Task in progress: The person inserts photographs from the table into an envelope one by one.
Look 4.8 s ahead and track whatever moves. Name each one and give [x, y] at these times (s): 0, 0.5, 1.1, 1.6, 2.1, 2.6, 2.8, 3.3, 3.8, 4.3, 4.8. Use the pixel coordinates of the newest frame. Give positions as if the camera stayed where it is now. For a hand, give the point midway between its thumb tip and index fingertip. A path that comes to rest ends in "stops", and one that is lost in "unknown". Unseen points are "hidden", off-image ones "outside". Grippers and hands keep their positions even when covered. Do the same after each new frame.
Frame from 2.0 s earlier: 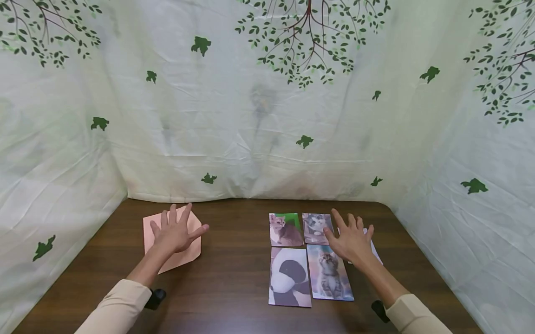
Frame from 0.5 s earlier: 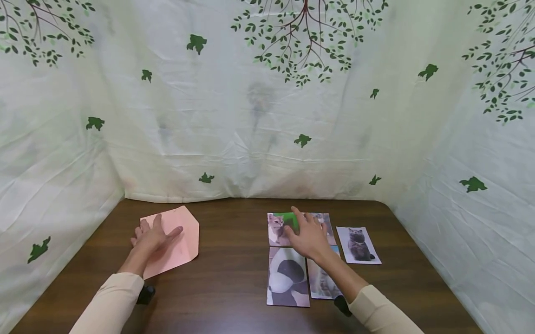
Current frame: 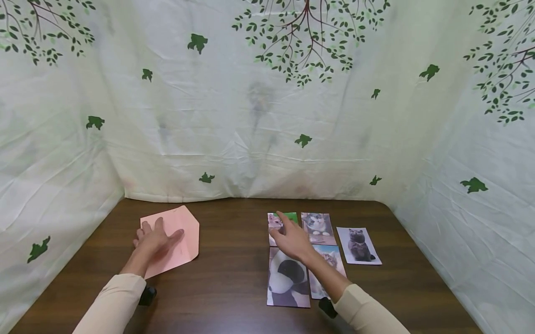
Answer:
pink envelope: [170, 242] [170, 242] [179, 245] [185, 248] [196, 251] [209, 251] [214, 251] [224, 250] stops
left hand: [164, 226] [166, 225] [175, 231] [182, 234] [193, 237] [206, 239] [212, 238] [221, 237] [225, 236] stops
right hand: [266, 219] [264, 220] [266, 221] [268, 221] [269, 219] [280, 216] [288, 215] [313, 213] [341, 212] [359, 214] [367, 224]

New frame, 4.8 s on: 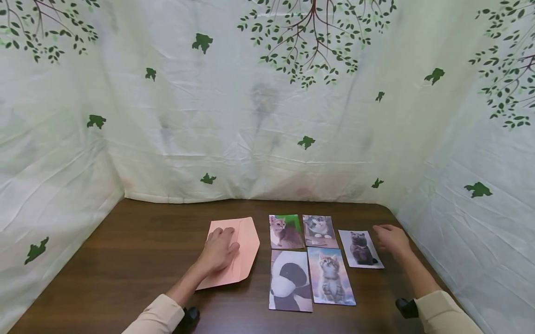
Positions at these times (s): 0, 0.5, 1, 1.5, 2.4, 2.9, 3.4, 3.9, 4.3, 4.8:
dark gray cat photo with white background: [361, 250] [361, 250] [361, 250] [361, 250] [361, 250] [358, 246] [355, 243] [356, 243] [360, 240] [363, 232]
right hand: [369, 227] [370, 231] [372, 234] [371, 235] [375, 246] [369, 246] [362, 242] [363, 242] [368, 239] [371, 231]

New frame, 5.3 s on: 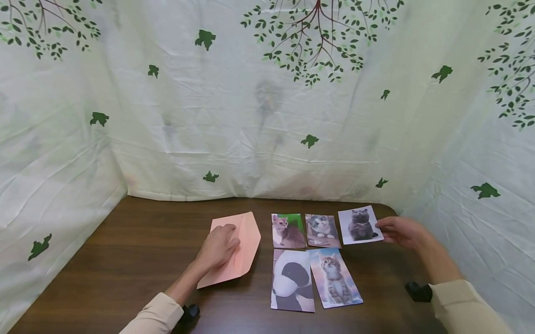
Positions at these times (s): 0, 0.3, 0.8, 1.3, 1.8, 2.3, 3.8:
dark gray cat photo with white background: [359, 225] [350, 221] [336, 217] [324, 216] [308, 218] [292, 223] [263, 234]
right hand: [366, 224] [356, 221] [344, 216] [331, 215] [316, 216] [300, 220] [270, 228]

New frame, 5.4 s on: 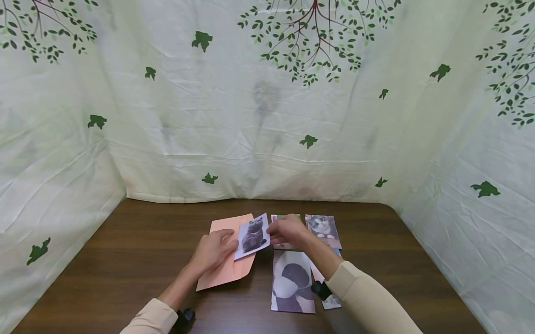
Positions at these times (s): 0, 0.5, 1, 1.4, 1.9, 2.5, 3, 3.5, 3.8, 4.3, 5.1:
dark gray cat photo with white background: [252, 237] [248, 236] [246, 239] [245, 240] [242, 242] [240, 244] stops
right hand: [259, 230] [250, 230] [248, 234] [246, 236] [240, 239] [237, 241] [232, 240] [231, 240] [231, 240] [234, 242] [251, 235]

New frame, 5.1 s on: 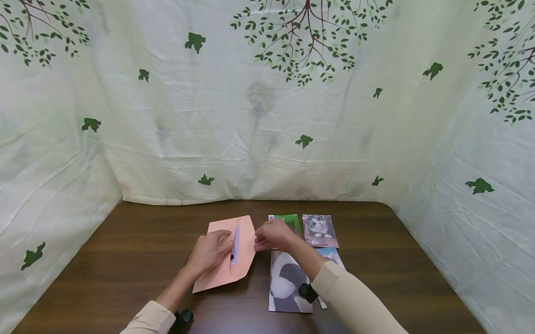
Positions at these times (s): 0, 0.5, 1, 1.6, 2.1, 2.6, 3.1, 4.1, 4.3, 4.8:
right hand: [247, 235] [265, 229] [286, 226] [308, 231] [320, 234] [323, 235] [326, 236] [330, 237] [330, 238] [332, 245]

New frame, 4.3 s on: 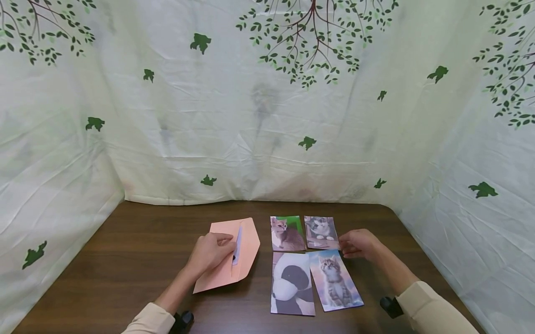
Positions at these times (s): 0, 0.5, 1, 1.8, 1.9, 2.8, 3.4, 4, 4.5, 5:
tabby kitten photo with pastel blue background: [335, 279] [335, 279] [335, 279] [335, 279] [335, 279] [332, 277] [332, 277] [332, 274] [335, 267] [336, 255]
right hand: [333, 240] [334, 247] [336, 252] [335, 253] [335, 253] [329, 252] [330, 255] [332, 253] [335, 247] [336, 236]

